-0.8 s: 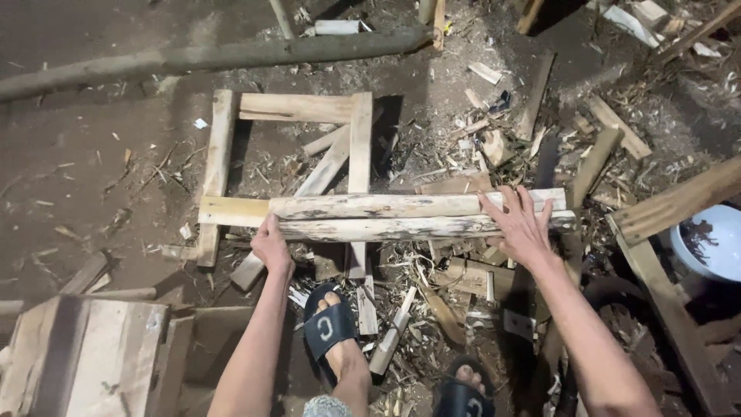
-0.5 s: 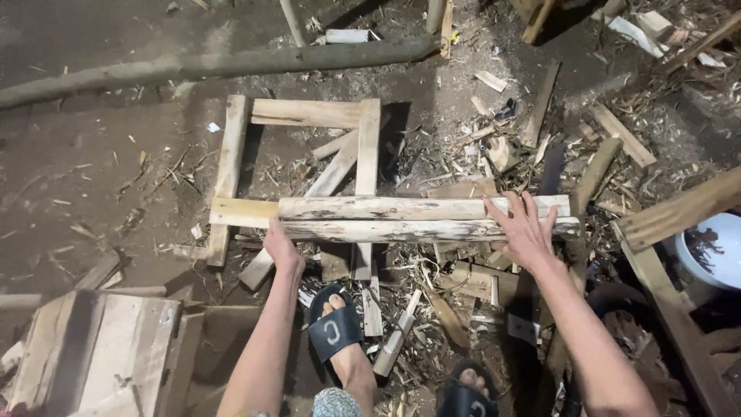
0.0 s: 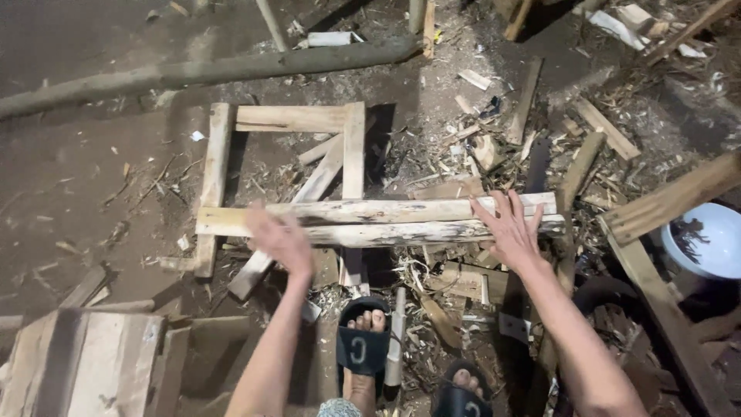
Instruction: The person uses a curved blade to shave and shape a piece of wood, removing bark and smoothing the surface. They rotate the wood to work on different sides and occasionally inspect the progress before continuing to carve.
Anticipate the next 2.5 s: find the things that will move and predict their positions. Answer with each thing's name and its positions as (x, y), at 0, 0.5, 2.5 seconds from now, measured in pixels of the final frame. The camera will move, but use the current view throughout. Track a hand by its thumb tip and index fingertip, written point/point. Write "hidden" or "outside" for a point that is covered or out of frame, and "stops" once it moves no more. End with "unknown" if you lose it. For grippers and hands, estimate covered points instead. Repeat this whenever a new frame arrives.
left hand: (283, 212)/(258, 202) (453, 220)/(439, 194) (447, 216)/(438, 199)
right hand: (490, 249)/(473, 204) (488, 256)/(475, 206) (493, 378)/(503, 372)

